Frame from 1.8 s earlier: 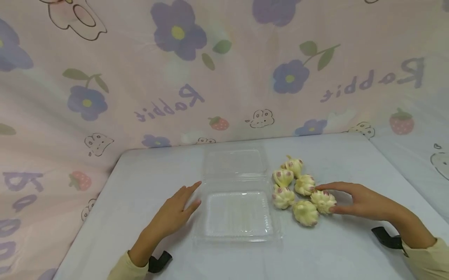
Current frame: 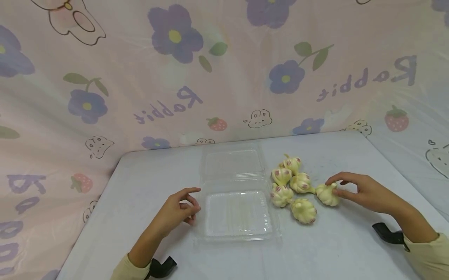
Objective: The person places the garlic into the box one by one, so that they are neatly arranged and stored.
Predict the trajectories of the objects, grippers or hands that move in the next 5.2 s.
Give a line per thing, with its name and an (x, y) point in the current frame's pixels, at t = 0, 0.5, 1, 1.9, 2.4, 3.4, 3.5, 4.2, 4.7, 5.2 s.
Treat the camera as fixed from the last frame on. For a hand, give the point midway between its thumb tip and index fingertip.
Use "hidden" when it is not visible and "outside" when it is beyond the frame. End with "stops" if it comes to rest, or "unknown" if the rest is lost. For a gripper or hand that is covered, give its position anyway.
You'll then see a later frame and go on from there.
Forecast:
garlic bulb: (328, 194) (327, 197) (328, 195) (327, 178) (318, 179) (273, 173) (267, 172) (237, 175) (224, 178) (219, 182)
right hand: (333, 190) (328, 198) (328, 197) (329, 180) (321, 181) (274, 173) (268, 172) (237, 177) (225, 180) (218, 183)

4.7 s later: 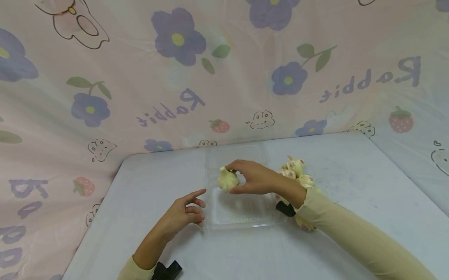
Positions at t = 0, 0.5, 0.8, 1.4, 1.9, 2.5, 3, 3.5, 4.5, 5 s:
garlic bulb: (228, 180) (222, 185) (221, 187) (219, 193) stops
garlic bulb: (304, 222) (304, 222) (304, 222) (304, 222) (304, 222) (304, 222) (304, 222) (304, 222) (307, 214) (311, 206)
right hand: (229, 182) (222, 186) (221, 189) (220, 196) (221, 196) (236, 186) (280, 190) (303, 203) (305, 203) (311, 199)

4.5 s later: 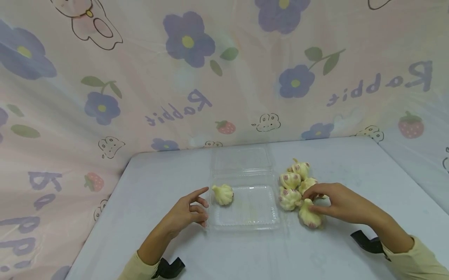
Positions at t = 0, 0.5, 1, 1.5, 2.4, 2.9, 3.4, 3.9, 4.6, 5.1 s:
garlic bulb: (311, 215) (316, 208) (312, 210) (314, 212) (313, 213) (314, 205) (313, 199) (314, 189) (313, 187) (312, 186)
right hand: (309, 206) (316, 202) (313, 211) (314, 213) (316, 216) (317, 209) (318, 202) (320, 193) (318, 190) (316, 189)

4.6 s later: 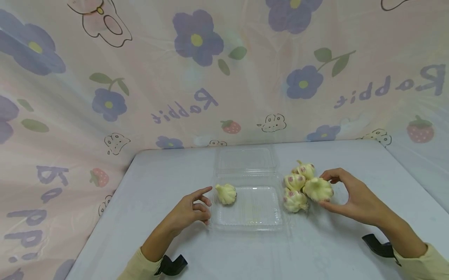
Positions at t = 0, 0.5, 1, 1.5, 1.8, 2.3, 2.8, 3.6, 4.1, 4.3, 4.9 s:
garlic bulb: (319, 190) (317, 188) (317, 188) (314, 186) (307, 183) (297, 181) (285, 180) (262, 184) (256, 186) (253, 186) (249, 187)
right hand: (323, 193) (321, 191) (321, 190) (318, 189) (313, 186) (300, 182) (287, 182) (264, 185) (257, 187) (255, 188) (251, 189)

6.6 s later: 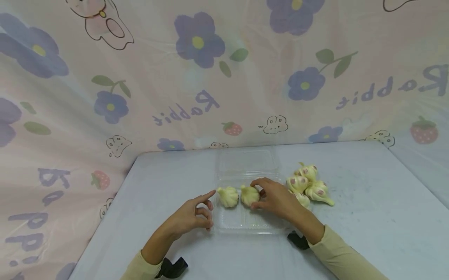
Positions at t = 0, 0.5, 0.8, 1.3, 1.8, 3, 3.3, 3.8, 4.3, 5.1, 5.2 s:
garlic bulb: (303, 201) (303, 201) (303, 201) (303, 201) (303, 201) (303, 201) (297, 202) (304, 209) (305, 213) (306, 208) (305, 208)
right hand: (253, 198) (253, 199) (254, 196) (253, 194) (255, 193) (300, 195) (299, 201) (306, 206) (308, 209) stops

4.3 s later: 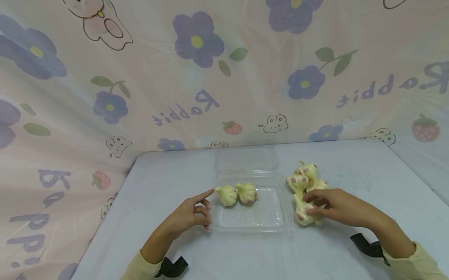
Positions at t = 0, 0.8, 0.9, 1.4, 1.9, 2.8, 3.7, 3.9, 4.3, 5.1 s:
garlic bulb: (305, 213) (306, 207) (306, 208) (306, 214) (305, 213) (305, 210) (303, 213) (304, 209) (307, 201) (318, 189)
right hand: (308, 209) (307, 209) (307, 209) (308, 212) (308, 212) (308, 213) (306, 215) (307, 212) (311, 205) (321, 192)

